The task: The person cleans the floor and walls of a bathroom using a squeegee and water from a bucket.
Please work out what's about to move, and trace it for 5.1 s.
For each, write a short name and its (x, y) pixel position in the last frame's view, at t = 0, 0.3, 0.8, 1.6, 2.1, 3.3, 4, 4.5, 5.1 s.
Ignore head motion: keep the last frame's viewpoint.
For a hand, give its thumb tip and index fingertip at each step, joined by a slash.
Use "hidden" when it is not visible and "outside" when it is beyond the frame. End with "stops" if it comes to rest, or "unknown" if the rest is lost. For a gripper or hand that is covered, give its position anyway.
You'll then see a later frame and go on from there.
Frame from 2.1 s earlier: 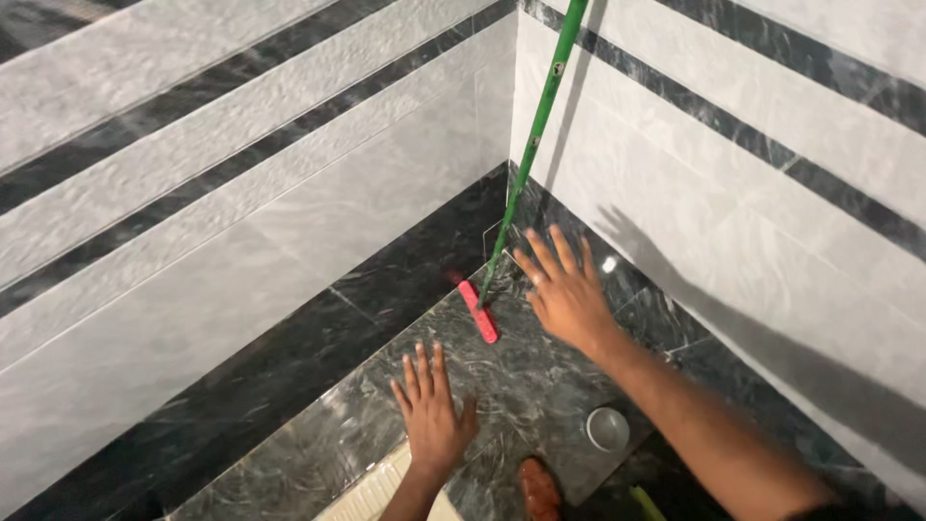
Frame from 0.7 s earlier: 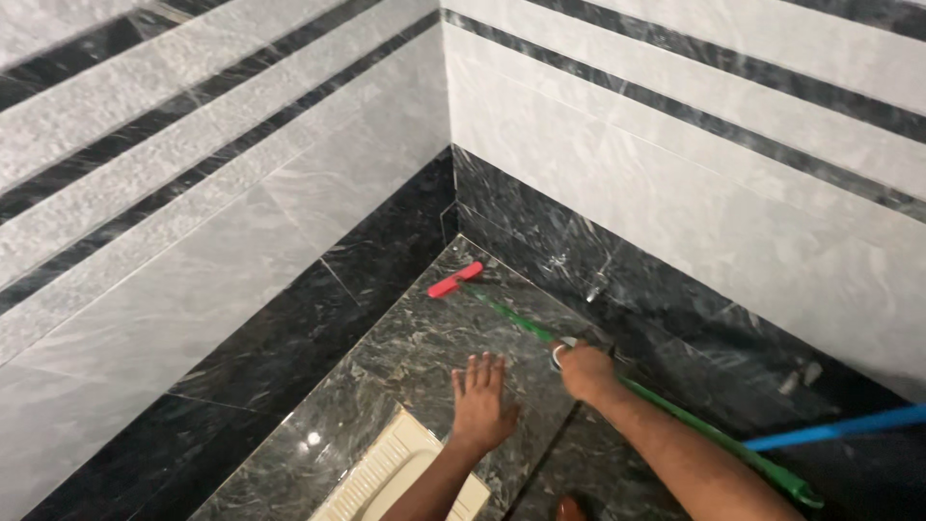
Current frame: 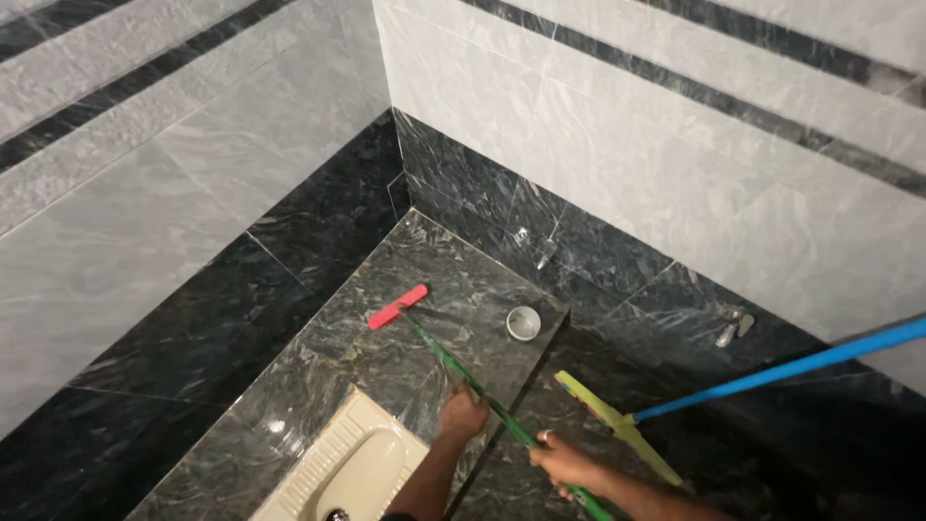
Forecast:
green-handled squeegee with red head: (466, 379) (446, 370) (456, 343) (452, 332) (442, 319) (480, 280) (479, 281) (485, 285) (474, 300)
left hand: (488, 396)/(466, 372) (477, 393)/(446, 369) (482, 369)/(458, 346) (475, 368)/(450, 348) (463, 350)/(439, 333) (492, 281)/(473, 274) (469, 276)/(464, 269) (484, 291)/(477, 277) (471, 301)/(463, 289)
right hand: (534, 451)/(538, 440) (482, 435)/(495, 440) (478, 399)/(486, 392) (481, 409)/(486, 407) (471, 381)/(473, 381) (489, 305)/(488, 298) (465, 271)/(465, 265) (490, 284)/(485, 279) (469, 292)/(465, 287)

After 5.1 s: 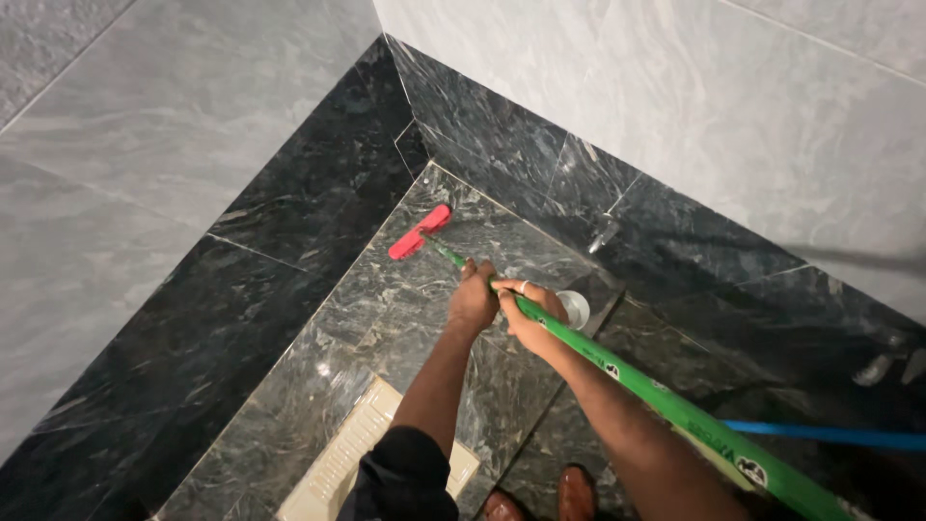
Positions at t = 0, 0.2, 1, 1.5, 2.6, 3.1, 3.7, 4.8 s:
green-handled squeegee with red head: (506, 294) (505, 306) (486, 304) (516, 330) (494, 302) (491, 315) (492, 345) (440, 283)
left hand: (500, 288)/(490, 271) (498, 293)/(488, 280) (485, 296)/(477, 286) (518, 330)/(510, 316) (490, 293)/(486, 285) (492, 310)/(487, 299) (494, 348)/(486, 318) (409, 305)/(404, 239)
right hand: (500, 289)/(494, 281) (494, 296)/(489, 286) (486, 313)/(481, 304) (532, 352)/(525, 340) (495, 313)/(491, 300) (496, 338)/(493, 318) (493, 369)/(490, 346) (423, 276)/(434, 267)

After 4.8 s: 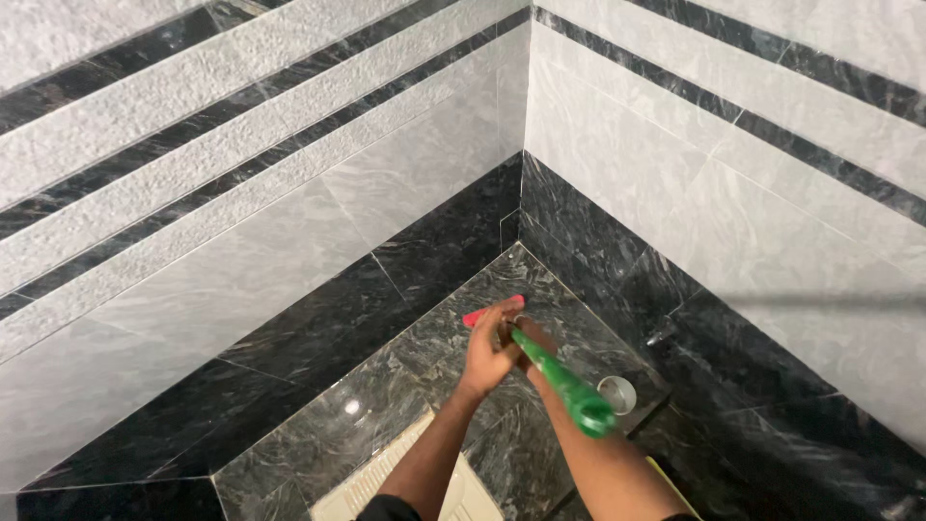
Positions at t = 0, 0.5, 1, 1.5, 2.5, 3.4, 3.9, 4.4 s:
green-handled squeegee with red head: (521, 339) (491, 323) (520, 270) (535, 277) (519, 312) (497, 372) (474, 364) (471, 340)
left hand: (511, 345)/(518, 308) (512, 290)/(498, 310) (534, 274)/(530, 288) (553, 275)/(544, 289) (542, 296)/(525, 302) (520, 371)/(502, 375) (456, 365)/(472, 362) (456, 337)/(476, 338)
right hand: (504, 332)/(510, 328) (504, 292)/(481, 306) (498, 289)/(496, 285) (523, 279)/(509, 281) (511, 304)/(511, 301) (492, 356)/(494, 354) (471, 359)/(478, 355) (481, 336)/(485, 334)

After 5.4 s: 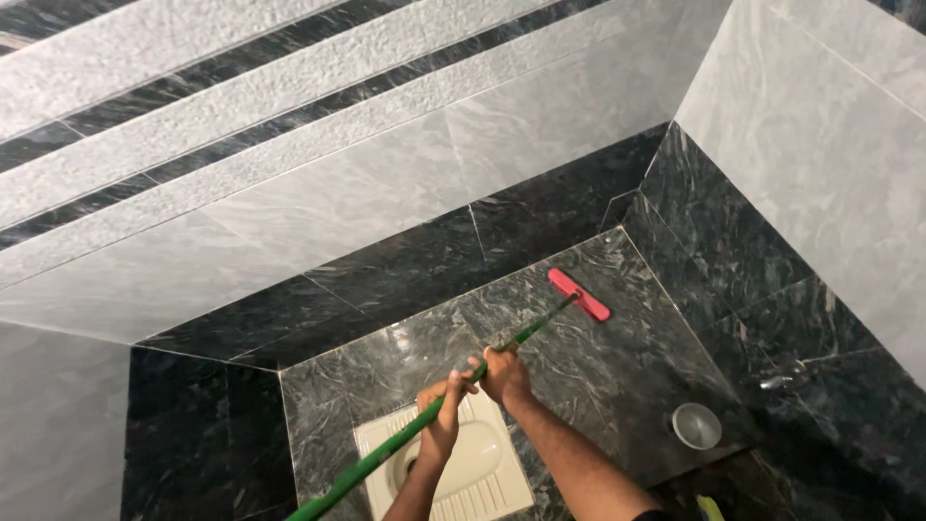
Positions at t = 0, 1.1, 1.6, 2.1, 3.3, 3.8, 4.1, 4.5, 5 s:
green-handled squeegee with red head: (480, 370) (518, 355) (470, 387) (478, 382) (540, 353) (485, 392) (474, 394) (477, 405) (527, 349)
left hand: (454, 374)/(474, 390) (505, 369)/(516, 373) (443, 406)/(460, 414) (454, 406)/(470, 409) (529, 369)/(542, 374) (457, 424)/(473, 426) (425, 454)/(440, 460) (450, 429)/(467, 429) (512, 363)/(525, 361)
right hand: (471, 357)/(489, 364) (519, 337)/(527, 337) (473, 377)/(480, 375) (485, 372)/(489, 369) (539, 343)/(543, 338) (485, 384)/(488, 378) (461, 411)/(463, 405) (488, 393)/(487, 385) (532, 332)/(537, 331)

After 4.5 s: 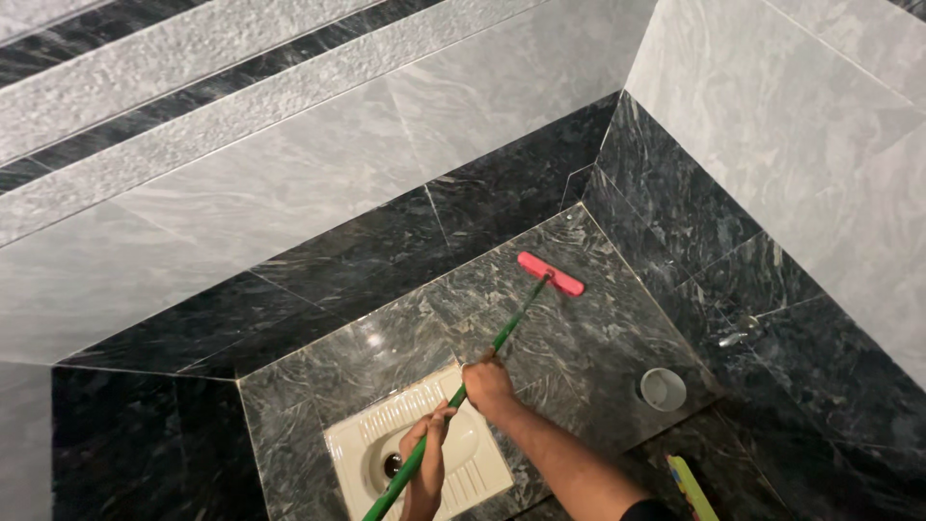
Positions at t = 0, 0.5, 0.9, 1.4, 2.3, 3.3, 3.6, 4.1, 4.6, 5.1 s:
green-handled squeegee with red head: (463, 392) (512, 332) (505, 327) (463, 381) (478, 382) (496, 372) (482, 398) (504, 395) (514, 415) (547, 396)
left hand: (436, 417)/(453, 416) (497, 346)/(510, 344) (485, 338)/(500, 342) (431, 405)/(447, 406) (452, 408)/(470, 406) (467, 407)/(483, 407) (447, 439)/(465, 447) (457, 470)/(469, 487) (485, 459)/(500, 460) (528, 434)/(539, 443)
right hand: (475, 380)/(474, 373) (517, 316)/(521, 315) (509, 314)/(515, 309) (467, 367)/(474, 361) (487, 370)/(487, 367) (500, 370)/(499, 359) (490, 395)/(488, 383) (498, 421)/(493, 407) (508, 411)/(512, 398) (542, 402)/(543, 377)

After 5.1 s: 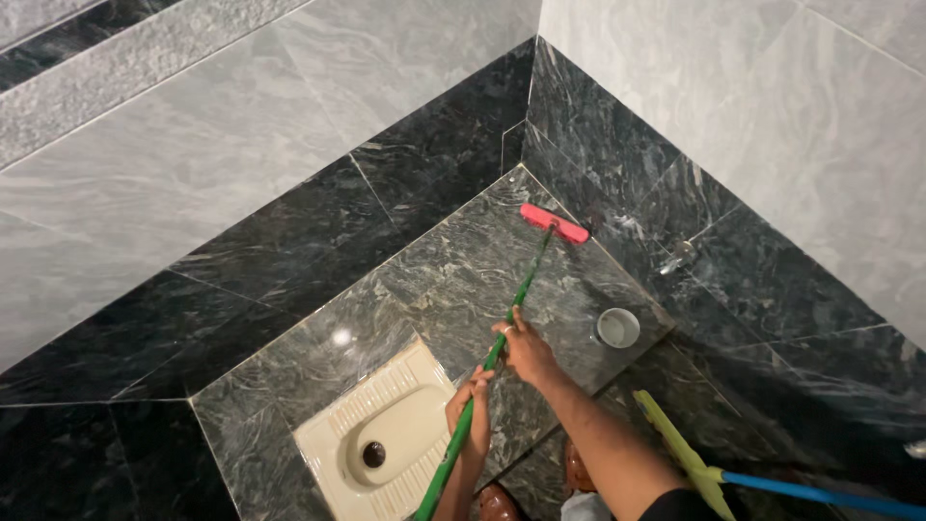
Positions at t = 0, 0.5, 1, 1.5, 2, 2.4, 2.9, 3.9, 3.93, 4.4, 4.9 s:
green-handled squeegee with red head: (499, 344) (487, 358) (484, 357) (497, 354) (502, 346) (497, 360) (533, 331) (491, 265) (491, 267) (491, 289) (472, 334)
left hand: (481, 381)/(493, 388) (420, 451)/(435, 462) (422, 435)/(438, 433) (470, 402)/(481, 413) (464, 408)/(467, 430) (443, 444)/(448, 464) (480, 400)/(489, 400) (486, 274)/(497, 274) (487, 274)/(497, 274) (485, 306)/(493, 303) (439, 381)/(451, 377)
right hand: (497, 352)/(496, 329) (463, 411)/(464, 384) (470, 392)/(466, 369) (502, 362)/(496, 344) (504, 371)/(497, 348) (489, 397)/(482, 374) (515, 379)/(505, 360) (478, 273)/(486, 261) (477, 272)/(486, 261) (480, 302)/(482, 292) (437, 364)/(456, 354)

